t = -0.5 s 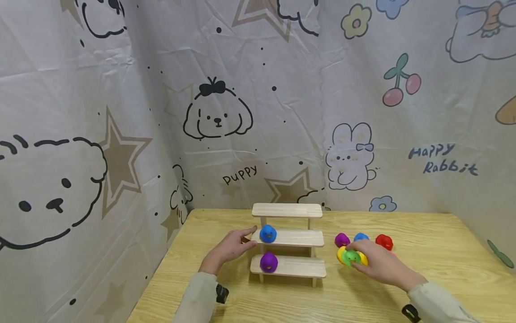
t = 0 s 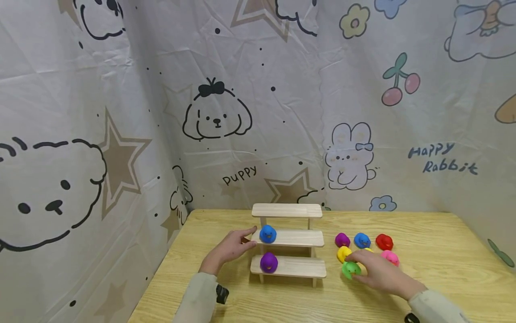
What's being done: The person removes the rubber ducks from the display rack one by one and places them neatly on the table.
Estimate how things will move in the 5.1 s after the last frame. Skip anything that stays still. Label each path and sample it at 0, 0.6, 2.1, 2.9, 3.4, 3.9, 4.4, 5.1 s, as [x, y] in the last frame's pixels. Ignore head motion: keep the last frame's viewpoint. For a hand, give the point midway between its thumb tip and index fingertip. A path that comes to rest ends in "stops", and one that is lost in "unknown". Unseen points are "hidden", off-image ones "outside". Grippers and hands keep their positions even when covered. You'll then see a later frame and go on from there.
right hand: [346, 266] [345, 271] [344, 270] [335, 257] [325, 249] [309, 242] [292, 239] [274, 234]

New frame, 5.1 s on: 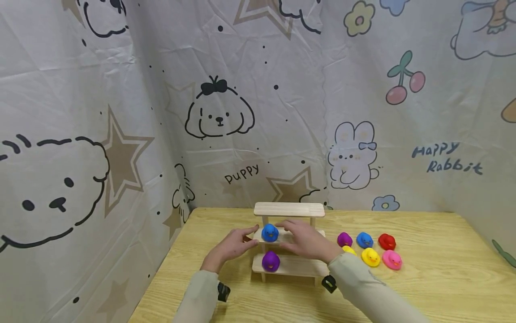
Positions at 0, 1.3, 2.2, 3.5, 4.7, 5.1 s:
blue rubber duck: [270, 233] [270, 233] [292, 237] [333, 238] [374, 260] [377, 269]
right hand: [276, 233] [267, 232] [289, 235] [329, 238] [366, 256] [370, 268]

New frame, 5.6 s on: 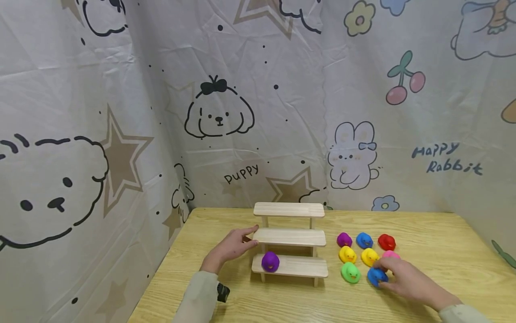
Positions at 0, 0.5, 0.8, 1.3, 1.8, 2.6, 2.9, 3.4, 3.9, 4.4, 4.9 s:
right hand: [370, 275] [369, 276] [369, 275] [369, 273] [359, 268] [347, 269] [344, 270] [337, 270] [324, 267] [308, 267] [291, 265]

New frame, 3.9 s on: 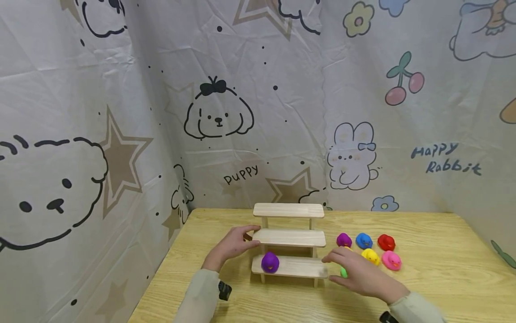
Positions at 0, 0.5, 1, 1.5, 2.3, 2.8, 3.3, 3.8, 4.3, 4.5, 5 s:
purple rubber duck: [270, 263] [270, 263] [270, 263] [270, 263] [270, 263] [271, 263] [277, 264] [290, 264] [311, 260] [318, 259] [340, 260]
right hand: [323, 268] [308, 267] [291, 265] [277, 260] [268, 262] [267, 261] [273, 260] [287, 259] [307, 256] [314, 255] [336, 256]

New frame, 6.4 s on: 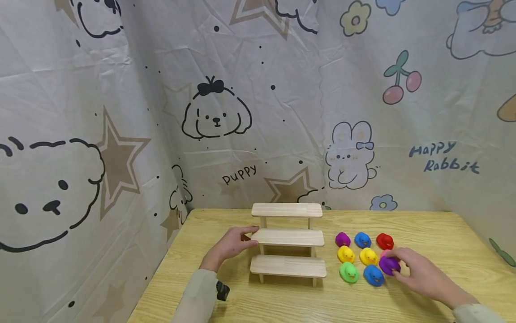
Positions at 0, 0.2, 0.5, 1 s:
purple rubber duck: [389, 265] [393, 268] [396, 274] [398, 278]
right hand: [383, 263] [386, 265] [390, 272] [392, 278]

